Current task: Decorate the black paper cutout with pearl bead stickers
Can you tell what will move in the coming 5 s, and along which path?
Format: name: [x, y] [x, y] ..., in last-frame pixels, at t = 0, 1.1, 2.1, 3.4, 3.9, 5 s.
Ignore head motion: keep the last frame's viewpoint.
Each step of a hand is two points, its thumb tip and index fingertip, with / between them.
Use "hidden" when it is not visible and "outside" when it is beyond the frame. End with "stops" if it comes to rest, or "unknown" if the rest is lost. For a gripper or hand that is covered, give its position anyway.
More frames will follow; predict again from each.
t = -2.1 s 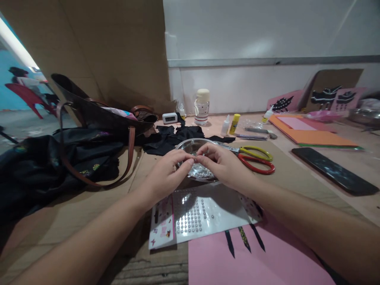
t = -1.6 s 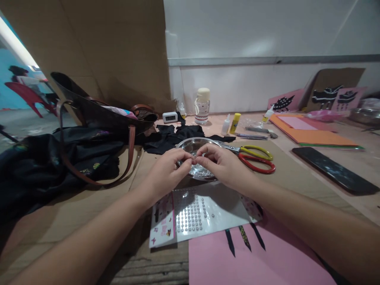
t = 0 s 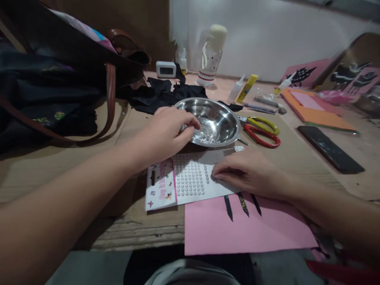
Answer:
small strip of pearl stickers: [207, 174] [207, 174] [207, 174] [206, 173] [240, 119] hidden
left hand: [193, 129]/[199, 133] [195, 130]/[196, 138] [196, 130]/[196, 138] [197, 129]/[192, 142] [196, 127]/[199, 126] [200, 118]/[202, 116]
right hand: [215, 174]/[212, 179] [224, 178]/[215, 183] [215, 177]/[211, 181] [216, 173]/[210, 176] [235, 120]/[230, 127] [232, 95]/[204, 94]

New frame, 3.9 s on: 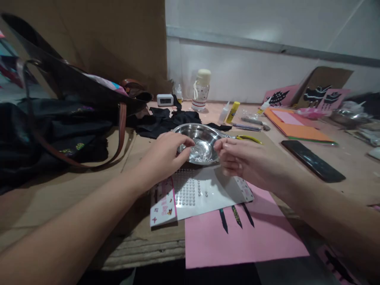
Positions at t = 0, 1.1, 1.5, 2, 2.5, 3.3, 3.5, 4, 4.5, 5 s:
small strip of pearl stickers: [222, 144] hidden hidden [198, 140] [201, 142] [201, 142] [200, 143] [197, 144] stops
left hand: [191, 150]/[194, 148] [193, 143]/[194, 141] [192, 144]/[193, 146] [194, 141]/[195, 141] [196, 146]/[199, 145] [197, 145]/[201, 143] [197, 145]/[199, 144] stops
right hand: [218, 145]/[216, 150] [212, 130]/[194, 126] [207, 142]/[193, 129] [199, 141]/[198, 147] [199, 143]/[198, 151] [199, 145]/[199, 148] [199, 145]/[199, 150] [198, 145]/[196, 151] stops

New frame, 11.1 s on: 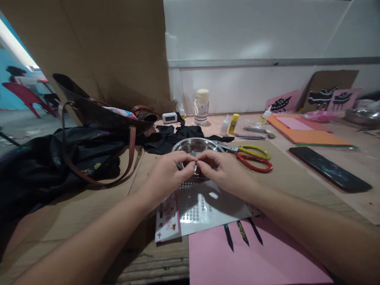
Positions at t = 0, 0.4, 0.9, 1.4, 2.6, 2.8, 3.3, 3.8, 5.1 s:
small strip of pearl stickers: [196, 162] [197, 159] [201, 153] hidden hidden hidden hidden hidden hidden
left hand: [193, 164]/[199, 166] [197, 161]/[200, 163] [195, 157]/[201, 156] [197, 165]/[198, 168] [194, 164]/[198, 164] [195, 165]/[198, 164] [194, 165]/[198, 163] [192, 155]/[195, 149] [166, 141]/[165, 140]
right hand: [197, 165]/[195, 167] [199, 161]/[195, 157] [206, 157]/[200, 156] [218, 192]/[216, 196] [220, 201]/[214, 208] [217, 203]/[216, 207] [216, 206]/[212, 209] [217, 177]/[213, 183] [200, 164]/[193, 167]

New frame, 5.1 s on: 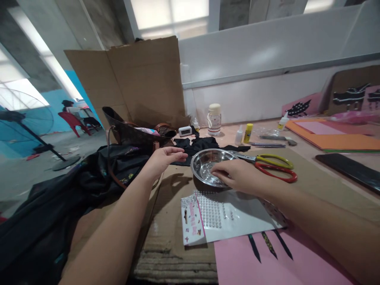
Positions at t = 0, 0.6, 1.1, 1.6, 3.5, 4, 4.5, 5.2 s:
left hand: [186, 153]/[185, 152] [182, 155]/[183, 157] [177, 170]/[178, 171] [175, 160]/[178, 163] [183, 152]/[184, 155] [184, 157]/[185, 149] [180, 171]/[181, 171] [181, 173]/[177, 168]
right hand: [218, 174]/[212, 177] [218, 174]/[213, 177] [220, 166]/[217, 171] [220, 167]/[217, 171] unknown

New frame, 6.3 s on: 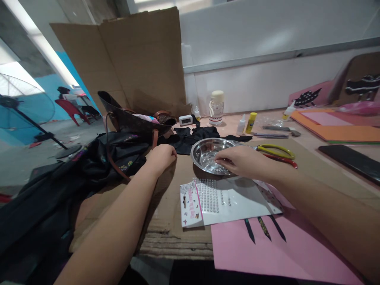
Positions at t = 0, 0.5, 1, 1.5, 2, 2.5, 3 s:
left hand: [172, 158]/[176, 158] [170, 165]/[172, 168] [190, 146]/[181, 159] [192, 152]/[190, 154] [190, 151]/[191, 152] stops
right hand: [220, 161]/[221, 167] [220, 162]/[221, 168] [226, 143]/[225, 147] [231, 139]/[228, 133] [213, 169]/[207, 164] [218, 159]/[214, 162] [215, 168]/[212, 171]

